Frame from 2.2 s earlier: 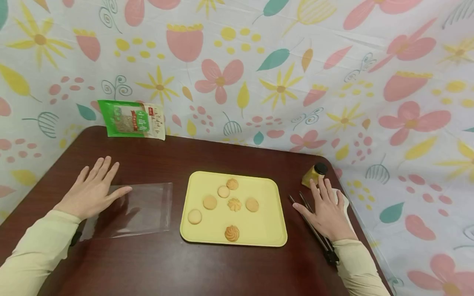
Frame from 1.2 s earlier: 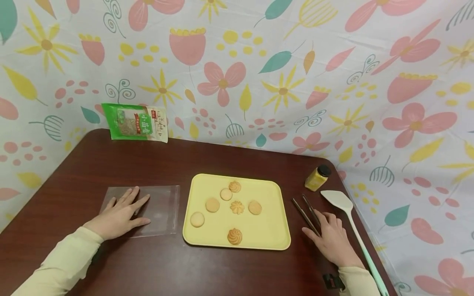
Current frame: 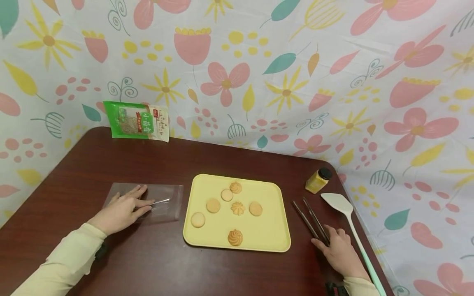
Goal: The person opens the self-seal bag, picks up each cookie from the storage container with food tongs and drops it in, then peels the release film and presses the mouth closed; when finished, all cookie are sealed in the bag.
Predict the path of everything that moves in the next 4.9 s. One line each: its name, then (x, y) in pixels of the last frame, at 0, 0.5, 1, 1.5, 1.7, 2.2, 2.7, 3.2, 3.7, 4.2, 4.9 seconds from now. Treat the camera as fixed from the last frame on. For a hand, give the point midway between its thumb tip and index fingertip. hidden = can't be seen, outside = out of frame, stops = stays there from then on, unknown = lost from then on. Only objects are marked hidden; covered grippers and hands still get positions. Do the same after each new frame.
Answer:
clear plastic self-seal bag: (148, 202) (152, 201) (152, 198) (153, 192) stops
metal food tongs: (314, 224) (316, 225) (311, 213) (296, 203) (288, 205) (267, 204) (261, 203) (260, 202) (261, 202) (254, 198) (225, 198)
small ridged golden cookie: (236, 187) (236, 187) (236, 187) (236, 187) (236, 187) (236, 187) (236, 187) (236, 187) (237, 187) (228, 184) (194, 187)
left hand: (160, 206) (162, 200) (162, 198) (164, 193) stops
right hand: (326, 233) (328, 236) (325, 221) (309, 210) (298, 211) (281, 209) (275, 208) (273, 206) (273, 206) (267, 204) (241, 205)

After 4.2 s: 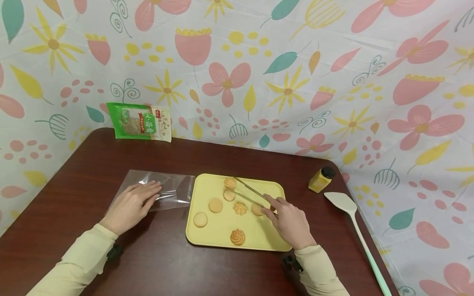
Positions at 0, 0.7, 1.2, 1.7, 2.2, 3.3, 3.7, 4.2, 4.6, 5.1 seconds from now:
clear plastic self-seal bag: (156, 189) (156, 188) (153, 188) (152, 192) (156, 192) (160, 192) (162, 196) (166, 196) stops
metal food tongs: (256, 197) (227, 198) (212, 201) (213, 201) (198, 200) (185, 197) (185, 200) (193, 202) (230, 201) (261, 200)
small ridged golden cookie: (230, 183) (196, 187) (181, 193) (183, 193) (168, 195) hidden hidden (163, 201) stops
right hand: (270, 203) (243, 204) (228, 207) (228, 207) (213, 205) (199, 199) (200, 202) (210, 203) (246, 204) (276, 205)

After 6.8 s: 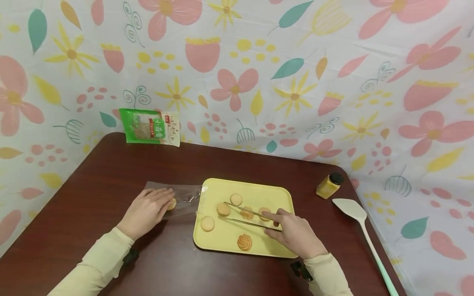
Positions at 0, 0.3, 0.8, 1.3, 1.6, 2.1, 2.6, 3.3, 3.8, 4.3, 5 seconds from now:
metal food tongs: (253, 219) (253, 219) (254, 217) (252, 210) (248, 206) (235, 206) (227, 208) (231, 207) (225, 206) (215, 205) (207, 203)
round flat golden cookie: (224, 209) (223, 210) (224, 207) (223, 199) (218, 194) (206, 196) (196, 199) (201, 198) (195, 196) (184, 198) (177, 196)
right hand: (270, 224) (270, 224) (270, 222) (270, 216) (265, 213) (253, 211) (244, 212) (247, 213) (240, 211) (230, 209) (221, 207)

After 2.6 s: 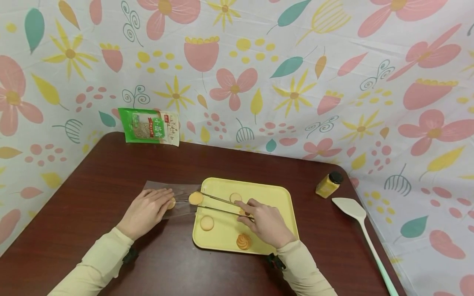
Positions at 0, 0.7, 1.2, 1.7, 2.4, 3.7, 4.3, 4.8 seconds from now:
metal food tongs: (227, 207) (230, 206) (224, 205) (214, 205) (206, 203) (227, 208) (245, 218) (244, 227)
round flat golden cookie: (196, 198) (200, 198) (194, 196) (183, 197) (176, 196) stops
right hand: (243, 212) (246, 212) (239, 210) (230, 208) (220, 206) (241, 212) (263, 224) (262, 232)

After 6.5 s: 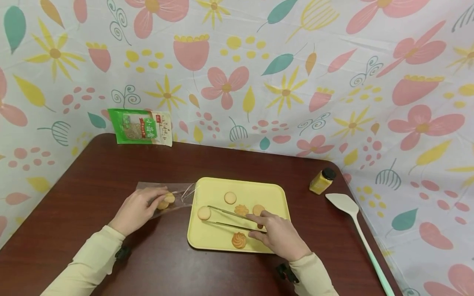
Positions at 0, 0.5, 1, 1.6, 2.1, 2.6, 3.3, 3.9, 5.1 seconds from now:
metal food tongs: (238, 220) (240, 218) (239, 219) (243, 216) (244, 215) (243, 215) (237, 203) (214, 203) (200, 207)
round pale cookie: (204, 213) (206, 211) (205, 211) (209, 207) (211, 206) (211, 206) (205, 193) (182, 196) (167, 202)
right hand: (255, 226) (256, 225) (256, 225) (259, 222) (260, 222) (259, 221) (255, 212) (233, 209) (217, 210)

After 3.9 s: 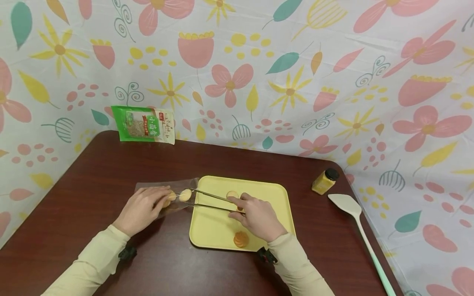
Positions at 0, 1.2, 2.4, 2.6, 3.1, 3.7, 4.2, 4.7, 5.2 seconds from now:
clear plastic self-seal bag: (167, 195) (161, 194) stops
metal food tongs: (216, 202) (203, 206) (195, 202) (197, 203) (204, 206) (252, 208) (262, 209) stops
round pale cookie: (185, 195) (170, 201) hidden hidden (168, 201) stops
right hand: (235, 208) (220, 209) (213, 206) unknown

